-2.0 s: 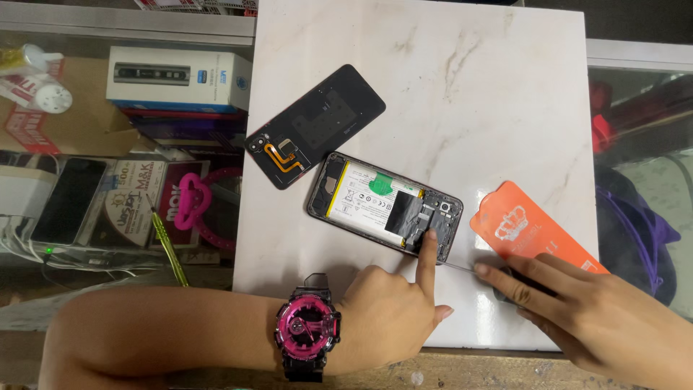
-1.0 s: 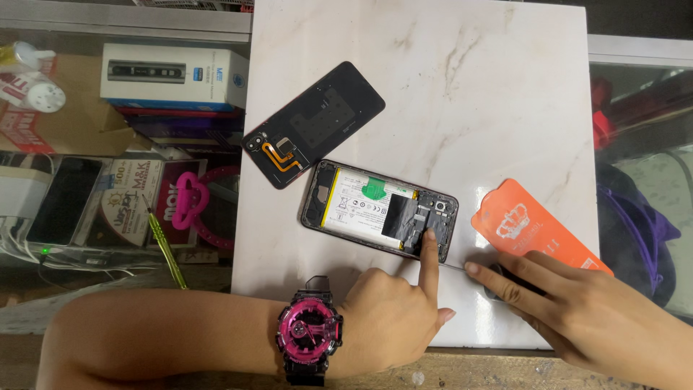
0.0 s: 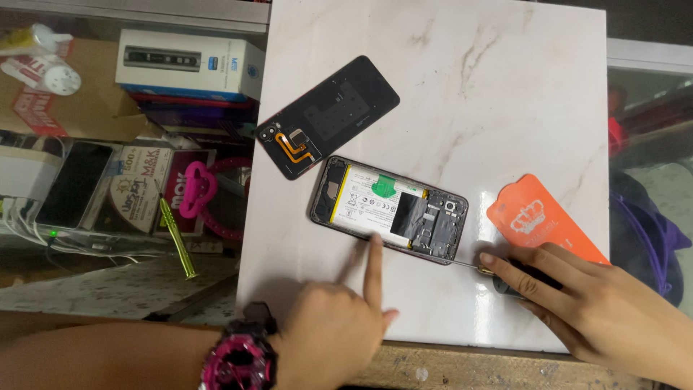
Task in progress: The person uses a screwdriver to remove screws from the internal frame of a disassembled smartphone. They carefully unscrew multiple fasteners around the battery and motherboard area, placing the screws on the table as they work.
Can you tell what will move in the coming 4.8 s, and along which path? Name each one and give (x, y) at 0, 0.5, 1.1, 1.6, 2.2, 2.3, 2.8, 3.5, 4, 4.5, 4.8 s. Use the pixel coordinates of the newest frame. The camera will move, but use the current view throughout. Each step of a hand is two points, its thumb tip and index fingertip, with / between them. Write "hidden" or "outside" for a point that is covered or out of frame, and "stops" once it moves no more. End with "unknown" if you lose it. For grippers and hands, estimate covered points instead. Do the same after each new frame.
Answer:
grey electric screwdriver with long bit: (535, 285) (529, 282) (555, 287) (558, 283) (557, 286) (556, 285) (554, 285) (551, 270) (543, 236) (609, 119) (609, 121)
left hand: (390, 320)/(369, 246) (374, 303)/(356, 233) (376, 268)/(387, 247) (378, 255)/(387, 242) (380, 241)/(379, 237) (385, 236)/(378, 232) (389, 223)/(382, 227) (379, 253)/(386, 245) (374, 257)/(372, 251) (371, 253)/(376, 246) (398, 260)/(390, 249)
right hand: (532, 306)/(491, 259) (532, 305)/(486, 257) (555, 311)/(519, 249) (553, 302)/(516, 243) (558, 304)/(513, 244) (557, 304)/(506, 243) (554, 305)/(507, 245) (551, 286)/(524, 217) (516, 236)/(535, 174) (561, 121)/(641, 44) (575, 128)/(659, 57)

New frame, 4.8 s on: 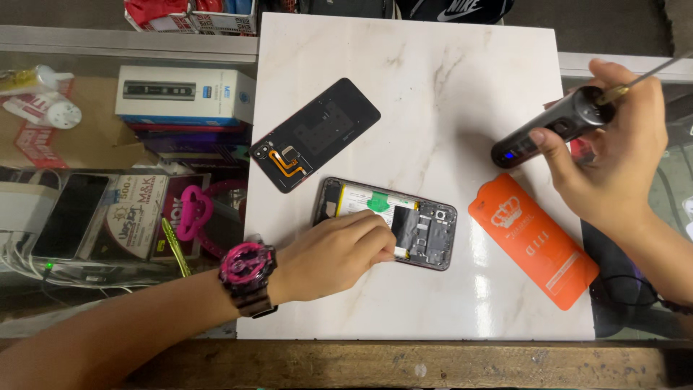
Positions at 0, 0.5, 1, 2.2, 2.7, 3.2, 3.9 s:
opened smartphone with exposed battery: (384, 223) (401, 228) (402, 230) (409, 231) (406, 229) (398, 207) (390, 207)
grey electric screwdriver with long bit: (557, 125) (565, 126) (570, 128) (570, 128) (570, 128) (573, 144) (490, 286)
left hand: (388, 260)/(380, 251) (398, 240)/(393, 236) (404, 246)/(397, 243) (353, 277)/(360, 261) (357, 262)/(388, 197) (331, 217)/(364, 172) (412, 345)/(422, 262)
right hand: (538, 134)/(598, 71) (569, 152)/(634, 112) (418, 280)/(436, 186) (425, 281)/(432, 199) (536, 197)/(585, 180) (542, 155)/(561, 125) (492, 306)/(487, 262)

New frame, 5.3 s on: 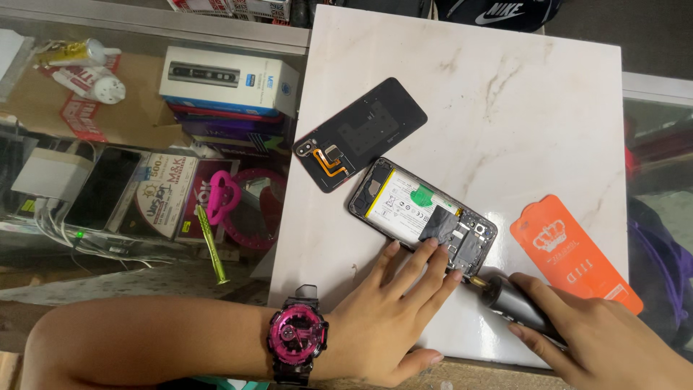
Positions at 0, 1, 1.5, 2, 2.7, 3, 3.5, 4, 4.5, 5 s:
opened smartphone with exposed battery: (422, 219) (420, 218) (419, 219) (421, 217) (417, 216) (416, 215) (410, 212) (409, 213) (412, 219) (430, 235)
grey electric screwdriver with long bit: (520, 308) (520, 306) (520, 304) (519, 300) (511, 296) (509, 293) (501, 288) (502, 283) (533, 286) (560, 304)
left hand: (435, 359)/(450, 273) (431, 357)/(445, 269) (433, 356)/(445, 268) (435, 355)/(448, 265) (436, 356)/(447, 264) (437, 355)/(447, 262) (438, 354)/(464, 265) (430, 339)/(461, 253) (355, 235)/(392, 177) (417, 289)/(427, 271)
right hand: (522, 330)/(516, 281) (523, 330)/(513, 275) (522, 327)/(511, 273) (516, 325)/(508, 271) (516, 320)/(504, 267) (514, 320)/(502, 265) (507, 312)/(491, 256) (502, 305)/(493, 249) (523, 310)/(513, 255) (551, 333)/(534, 269)

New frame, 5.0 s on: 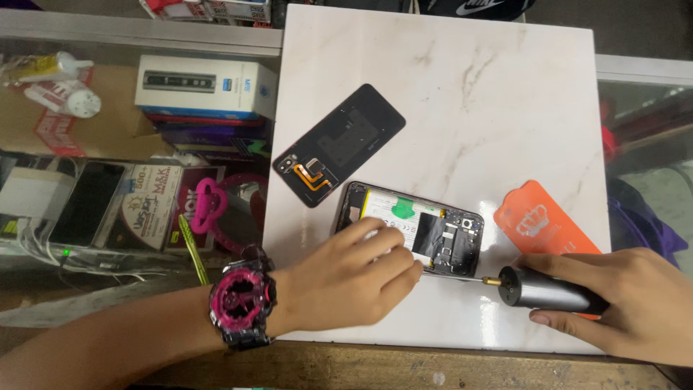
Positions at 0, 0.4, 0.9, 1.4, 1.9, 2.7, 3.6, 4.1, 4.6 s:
grey electric screwdriver with long bit: (547, 291) (563, 304) (564, 305) (569, 303) (604, 287) (566, 295) (590, 306) (609, 301) (615, 287)
left hand: (403, 285)/(412, 266) (406, 305)/(405, 297) (409, 305)/(407, 301) (400, 305)/(398, 302) (375, 278)/(375, 272) (415, 283)/(412, 280) (425, 289)/(415, 288) (428, 273)/(417, 277) (394, 268)/(372, 274)
right hand: (539, 320)/(521, 258) (565, 333)/(531, 272) (568, 338)/(536, 273) (577, 335)/(544, 272) (593, 309)/(567, 255) (559, 318)/(540, 259) (597, 326)/(576, 260) (609, 321)/(591, 286) (604, 305)/(595, 250)

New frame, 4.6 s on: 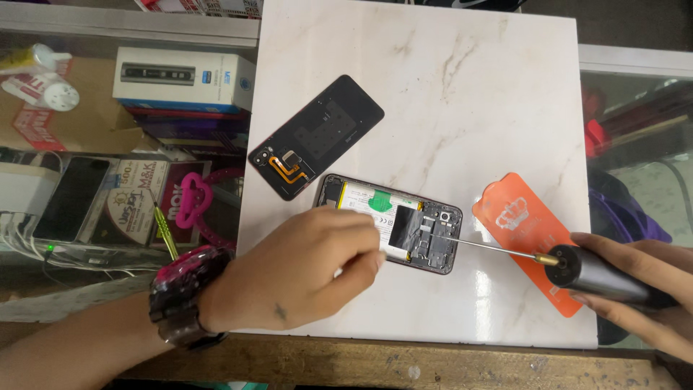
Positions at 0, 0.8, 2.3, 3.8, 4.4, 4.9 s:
grey electric screwdriver with long bit: (600, 276) (505, 294) (501, 276) (496, 273) stops
left hand: (376, 262)/(355, 269) (337, 263)/(355, 180) (382, 306)/(393, 236) (381, 301)/(393, 236) (382, 303)/(391, 232) (381, 303)/(390, 231)
right hand: (589, 294)/(582, 240) (513, 317)/(477, 274) (504, 302)/(461, 259) (499, 297)/(457, 258) stops

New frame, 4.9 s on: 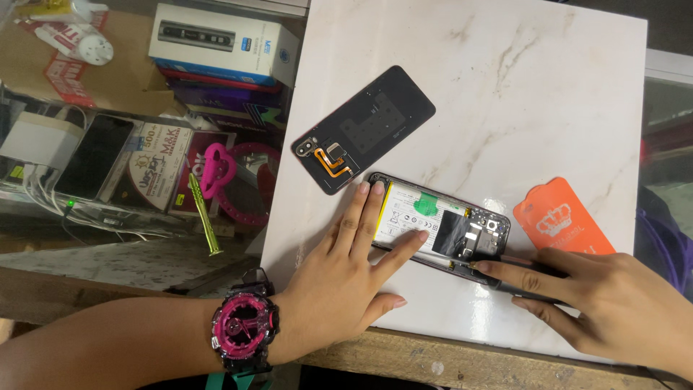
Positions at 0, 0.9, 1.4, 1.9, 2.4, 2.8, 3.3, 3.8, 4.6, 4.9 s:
left hand: (406, 305)/(424, 232) (404, 305)/(432, 247) (404, 304)/(427, 247) (404, 304)/(426, 245) (402, 305)/(423, 238) (403, 305)/(419, 235) (400, 305)/(417, 235) (401, 301)/(419, 233) (402, 300)/(429, 243) (403, 301)/(429, 242)
right hand: (528, 304)/(484, 263) (534, 321)/(493, 274) (528, 314)/(481, 268) (524, 318)/(477, 267) (519, 315)/(475, 270) (520, 315)/(473, 269) (526, 316)/(476, 270) (522, 314)/(473, 270) (526, 319)/(481, 272) (519, 321)/(479, 274)

